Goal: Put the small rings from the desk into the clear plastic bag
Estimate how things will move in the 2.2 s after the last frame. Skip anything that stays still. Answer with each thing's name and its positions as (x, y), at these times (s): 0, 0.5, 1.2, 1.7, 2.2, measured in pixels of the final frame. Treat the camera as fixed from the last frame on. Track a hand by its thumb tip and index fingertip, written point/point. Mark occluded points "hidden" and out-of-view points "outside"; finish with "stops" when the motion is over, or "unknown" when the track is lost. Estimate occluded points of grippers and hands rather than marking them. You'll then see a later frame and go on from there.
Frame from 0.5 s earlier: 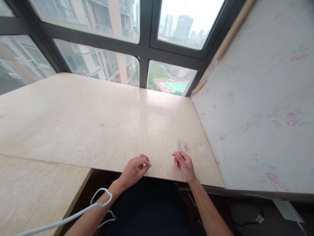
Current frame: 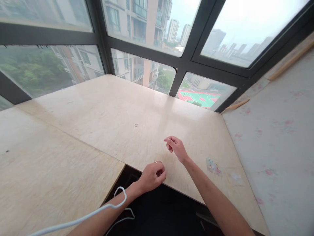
small metal ring: (136, 125) (136, 125) (146, 132) (195, 146) (240, 166)
left hand: (163, 173)/(162, 177) (164, 178)/(162, 180) (164, 176)/(162, 179) (166, 174)/(163, 178) (171, 172)/(167, 176)
right hand: (166, 139)/(165, 143) (138, 129)/(136, 126) (146, 132)/(149, 133) (196, 147)/(198, 150) (237, 169)/(239, 170)

